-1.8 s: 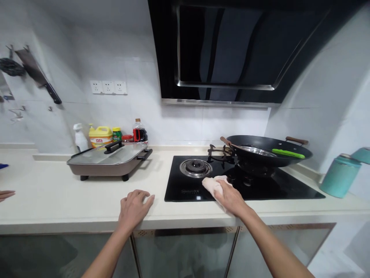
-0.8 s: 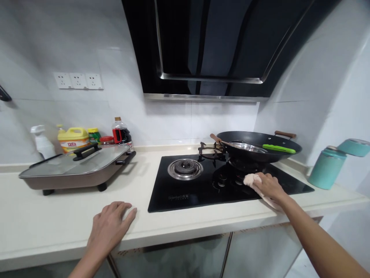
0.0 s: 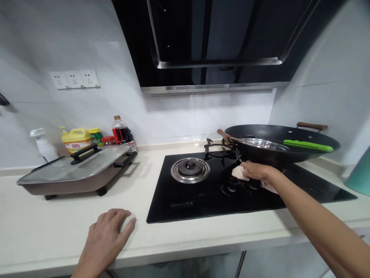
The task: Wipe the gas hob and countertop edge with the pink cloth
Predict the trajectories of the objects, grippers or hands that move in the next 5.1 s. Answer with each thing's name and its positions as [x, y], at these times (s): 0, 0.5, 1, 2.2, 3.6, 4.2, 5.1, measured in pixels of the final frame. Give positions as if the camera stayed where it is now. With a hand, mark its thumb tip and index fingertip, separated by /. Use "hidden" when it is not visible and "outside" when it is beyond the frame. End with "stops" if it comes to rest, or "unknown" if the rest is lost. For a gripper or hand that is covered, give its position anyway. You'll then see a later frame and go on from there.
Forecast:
pink cloth: [249, 175] [210, 167] [203, 178] [317, 230] [243, 195] [220, 213] [218, 178]
right hand: [243, 173]/[242, 172] [206, 168]/[207, 163] [200, 186]/[197, 175] [298, 199]/[300, 197] [232, 179]/[239, 182] [215, 206]/[209, 199] [217, 183]/[214, 169]

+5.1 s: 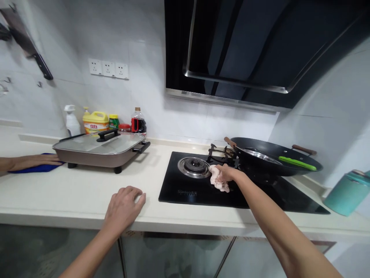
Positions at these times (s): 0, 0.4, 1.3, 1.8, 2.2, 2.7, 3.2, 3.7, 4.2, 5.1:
pink cloth: [219, 178] [235, 175] [248, 179] [270, 198] [261, 195] [251, 190] [280, 204] [255, 189] [254, 187] [242, 183]
right hand: [217, 182]/[215, 170] [235, 180]/[235, 173] [250, 180]/[245, 173] [277, 201]/[270, 192] unknown

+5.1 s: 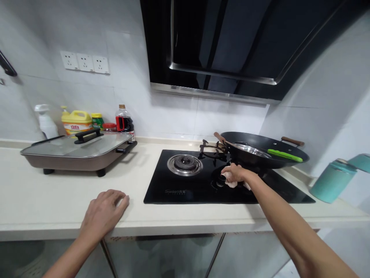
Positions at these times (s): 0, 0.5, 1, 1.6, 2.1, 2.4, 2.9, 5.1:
pink cloth: [232, 178] [254, 185] [226, 185] [189, 185] [201, 178] [157, 197] [202, 207] [224, 173]
right hand: [228, 182]/[223, 174] [240, 173]/[243, 177] unknown

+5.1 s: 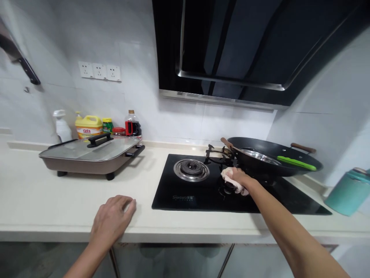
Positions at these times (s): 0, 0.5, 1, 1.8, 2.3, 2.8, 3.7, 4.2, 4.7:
pink cloth: [232, 179] [232, 177] [231, 175] [256, 187] [277, 198] [266, 203] [207, 180] [205, 183] [180, 204]

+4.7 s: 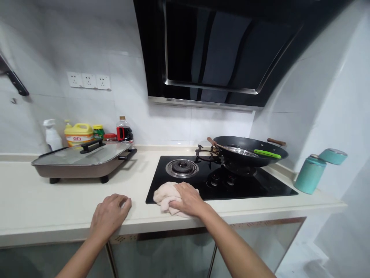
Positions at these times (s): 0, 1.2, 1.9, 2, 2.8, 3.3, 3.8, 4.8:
pink cloth: [171, 198] [227, 173] [194, 179] [187, 180] [158, 210] [216, 200] [178, 215] [163, 222]
right hand: [169, 205]/[172, 189] [222, 175]/[225, 171] [197, 185]/[194, 175] [189, 189]/[188, 177] [152, 215]/[159, 203] [209, 201]/[216, 199] [173, 242]/[175, 207] [161, 237]/[154, 208]

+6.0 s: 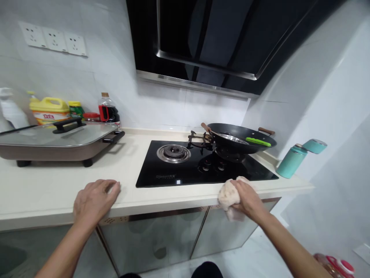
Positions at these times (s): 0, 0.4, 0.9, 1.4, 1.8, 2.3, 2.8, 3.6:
pink cloth: [232, 197] [155, 207] [188, 206] [188, 203] [171, 206] [252, 195] [179, 205] [167, 206]
left hand: [116, 184]/[115, 186] [115, 185]/[115, 187] [114, 187]/[115, 190] [115, 186]/[115, 188] [113, 185]/[113, 188] [115, 185]/[114, 188] [115, 186]/[116, 189] [152, 218]/[162, 198]
right hand: [232, 202]/[229, 183] [155, 214]/[154, 190] [187, 208]/[185, 193] [191, 210]/[187, 189] [174, 211]/[171, 193] [252, 198]/[248, 182] [182, 210]/[178, 191] [177, 205]/[171, 184]

